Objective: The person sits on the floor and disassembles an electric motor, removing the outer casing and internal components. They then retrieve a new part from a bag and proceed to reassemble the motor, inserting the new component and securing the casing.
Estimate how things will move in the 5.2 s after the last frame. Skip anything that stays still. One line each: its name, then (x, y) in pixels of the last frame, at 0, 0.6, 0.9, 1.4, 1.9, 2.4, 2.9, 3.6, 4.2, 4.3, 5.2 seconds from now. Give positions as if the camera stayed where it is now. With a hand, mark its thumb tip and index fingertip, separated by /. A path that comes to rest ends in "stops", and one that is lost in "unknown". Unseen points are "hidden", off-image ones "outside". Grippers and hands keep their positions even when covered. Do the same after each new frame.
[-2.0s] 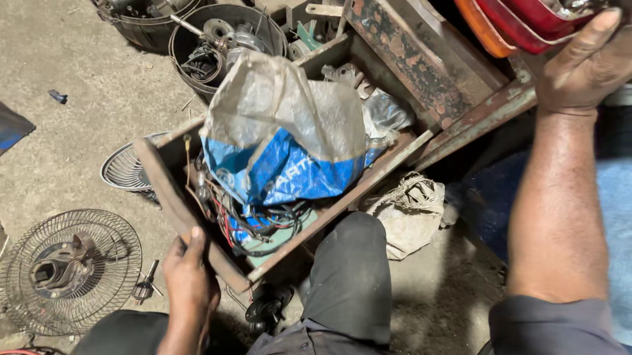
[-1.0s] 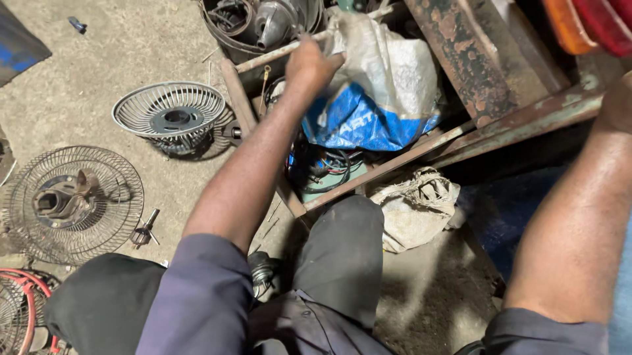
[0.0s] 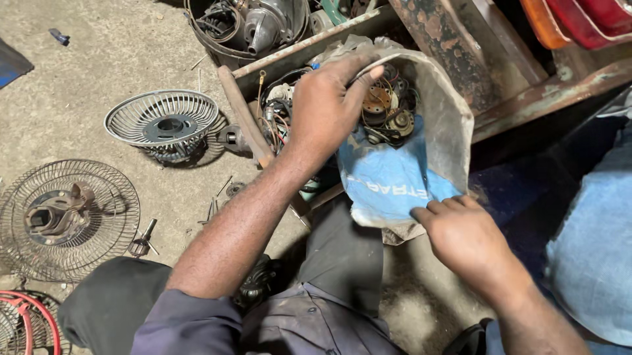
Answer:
rusty metal drawer: (321, 118) (321, 118) (321, 118) (321, 118) (321, 118) (321, 118) (321, 118) (331, 99) (375, 86) (410, 60) hidden
blue and white plastic bag: (405, 138) (397, 114) (395, 123) (403, 129) (386, 124) (387, 114) (411, 109) (379, 77) (406, 70) (431, 61) (431, 61)
brass-coloured motor end cap: hidden hidden hidden hidden hidden hidden (398, 133) (241, 139) (327, 128) (315, 135) (137, 239)
left hand: (378, 73)/(370, 57) (370, 70)/(362, 59) (366, 68)/(361, 52) (361, 77)/(355, 62) (355, 83)/(349, 69) (348, 82)/(339, 59) (391, 162)/(407, 95) (251, 136)/(249, 143) (339, 109)/(332, 115) (394, 83)/(381, 92) (110, 240)/(138, 225)
right hand: (435, 222)/(416, 207) (349, 79)/(357, 68) (360, 134)/(354, 120) (363, 194)/(353, 168) (372, 83)/(372, 81) (374, 61)/(372, 53) (412, 127)/(390, 116) (356, 122)/(405, 72) (428, 99)/(428, 87) (449, 139)/(451, 126) (293, 242)/(292, 244)

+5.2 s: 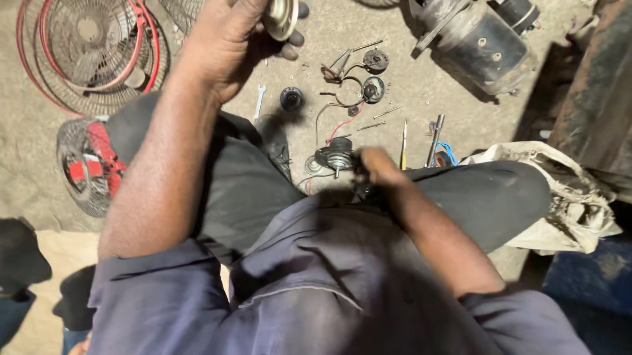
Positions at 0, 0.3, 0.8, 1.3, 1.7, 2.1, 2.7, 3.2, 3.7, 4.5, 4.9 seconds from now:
brass-coloured motor end cap: (281, 15) (312, 7) outside outside (304, 73) (352, 150) hidden hidden (355, 172) (334, 213) (344, 174)
black flanged fan motor: (338, 158) (344, 159) (329, 151) (330, 152) (371, 191) (354, 212) (437, 223) (429, 228) (431, 247) (374, 257) (403, 218)
left hand: outside outside outside outside (309, 69)/(328, 41) (366, 177)/(373, 152) (332, 100)/(328, 97) (388, 93)/(389, 102) (357, 137)/(386, 152) (362, 210)/(368, 202) (367, 170)/(373, 165)
right hand: (361, 146)/(357, 147) (347, 166)/(344, 170) (334, 163)/(331, 170) (356, 166)/(352, 170) (398, 188)/(394, 176) (387, 198)/(397, 175) (422, 240)/(424, 227) (398, 221)/(412, 198) (402, 219)/(415, 189) (421, 222)/(419, 188) (440, 217)/(400, 178)

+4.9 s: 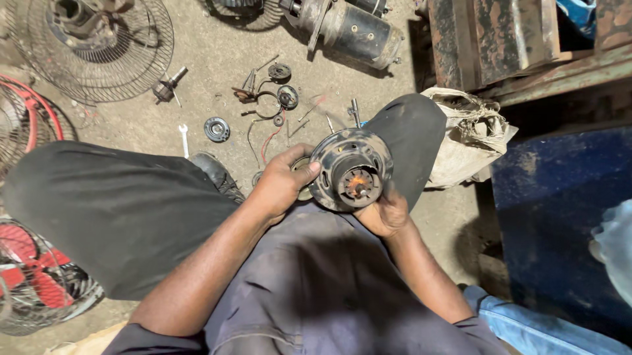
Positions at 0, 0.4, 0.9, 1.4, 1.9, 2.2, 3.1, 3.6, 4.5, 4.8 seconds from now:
brass-coloured motor end cap: (302, 177) (305, 170) (336, 177) (330, 173) (316, 172) (313, 173) (351, 199) (353, 197) (348, 178) (386, 146)
black flanged fan motor: (353, 173) (349, 170) (350, 165) (346, 163) (340, 165) (339, 167) (367, 177) (345, 177) (332, 175) (356, 161)
left hand: (320, 166)/(324, 161) (334, 187)/(312, 142) (347, 201)/(328, 144) (341, 196)/(323, 145) (334, 197)/(312, 146) (329, 195)/(311, 150) (348, 208)/(337, 160) (346, 192)/(316, 156) (338, 181)/(316, 162) (347, 169)/(314, 124)
right hand: (396, 181)/(351, 163) (377, 171)/(352, 158) (362, 173)/(343, 165) (355, 178)/(344, 166) (344, 184)/(354, 154) (342, 189)/(352, 158) (383, 195)/(377, 172) (377, 204)/(369, 163) (361, 191)/(354, 162) (398, 154)/(357, 151)

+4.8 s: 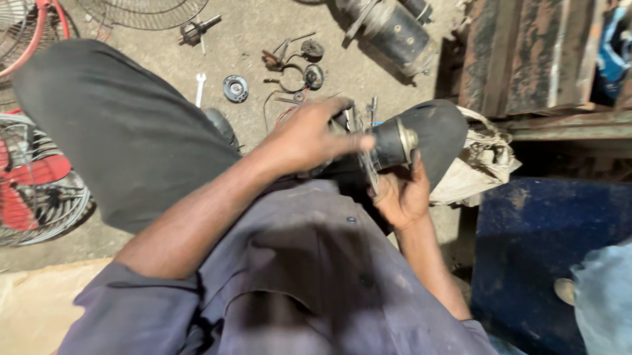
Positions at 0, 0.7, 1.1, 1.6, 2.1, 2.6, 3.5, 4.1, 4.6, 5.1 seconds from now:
brass-coloured motor end cap: (407, 141) (400, 144) (389, 179) (400, 194) (397, 194) (398, 203) (414, 155) (427, 100) (438, 96) (429, 98)
black flanged fan motor: (375, 147) (367, 145) (355, 174) (367, 187) (364, 186) (366, 189) (379, 142) (372, 97) (326, 129) (309, 139)
left hand: (370, 150)/(344, 99) (356, 199)/(344, 90) (341, 220)/(346, 120) (353, 233)/(369, 130) (352, 227)/(364, 130) (348, 227)/(366, 137) (363, 157)/(362, 91) (354, 95)/(344, 85) (318, 127)/(318, 129) (297, 135)/(300, 135)
right hand: (418, 151)/(376, 140) (407, 157)/(352, 150) (378, 214)/(386, 151) (378, 228)/(398, 167) (373, 228)/(392, 168) (378, 228)/(400, 183) (394, 174)/(402, 122) (421, 86)/(431, 67) (441, 85)/(441, 77) (434, 90)/(430, 85)

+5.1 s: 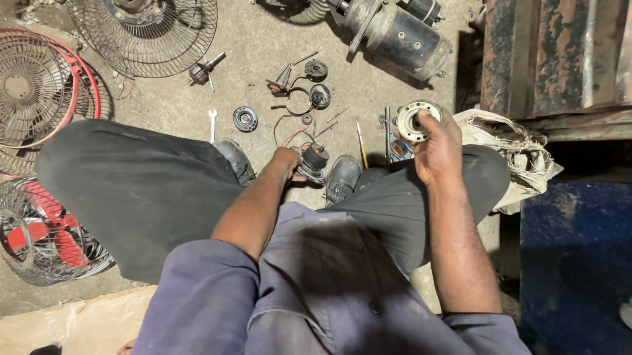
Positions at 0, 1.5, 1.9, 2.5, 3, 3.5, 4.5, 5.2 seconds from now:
rusty metal drawer: outside outside (625, 13) outside (555, 11) (528, 13) (519, 32) (496, 32)
brass-coloured motor end cap: (418, 121) (436, 119) (569, 70) (463, 57) (387, 100) (368, 108) (528, 139) (546, 120)
left hand: (302, 158)/(305, 157) (305, 148)/(300, 145) (318, 118)/(307, 98) (215, 69)/(198, 48) (309, 78)/(308, 70) (369, 51)/(370, 45) (387, 69)/(388, 65) outside
right hand: (422, 113)/(418, 107) (439, 110)/(440, 103) (582, 53)/(601, 43) (471, 46)/(478, 47) (395, 92)/(404, 68) (369, 107)/(383, 87) (534, 131)/(533, 115) (556, 112)/(560, 106)

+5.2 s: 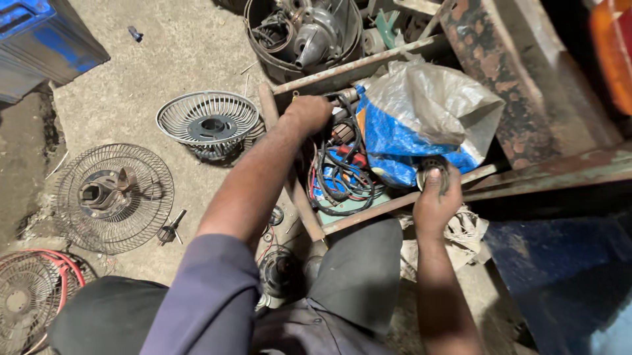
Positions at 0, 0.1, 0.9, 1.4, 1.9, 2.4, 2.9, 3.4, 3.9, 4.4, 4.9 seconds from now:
brass-coloured motor end cap: (433, 176) (429, 175) (434, 168) (436, 169) (439, 162) (441, 161) (359, 109) (351, 73) (346, 79) (349, 81) (344, 88)
silver motor end cap: hidden hidden (322, 156) (254, 188) (166, 241) (94, 284) (126, 259) (137, 263) (140, 264) hidden hidden
left hand: (326, 111)/(327, 112) (323, 110)/(324, 110) (299, 176)/(308, 166) (238, 203)/(243, 195) (5, 306)/(0, 307) (96, 300)/(85, 300) (127, 280)/(114, 275) (120, 271)/(129, 268) (124, 272)/(130, 260) (234, 269)/(236, 266) (235, 271)/(232, 268)
right hand: (433, 169)/(438, 161) (430, 169)/(438, 160) (434, 162)/(441, 150) (432, 155)/(438, 147) (434, 156)/(440, 147) (445, 152)/(441, 146) (349, 113)/(352, 96) (358, 82)/(356, 65) (347, 85)/(339, 64) (348, 81)/(349, 68) (342, 90)/(344, 70)

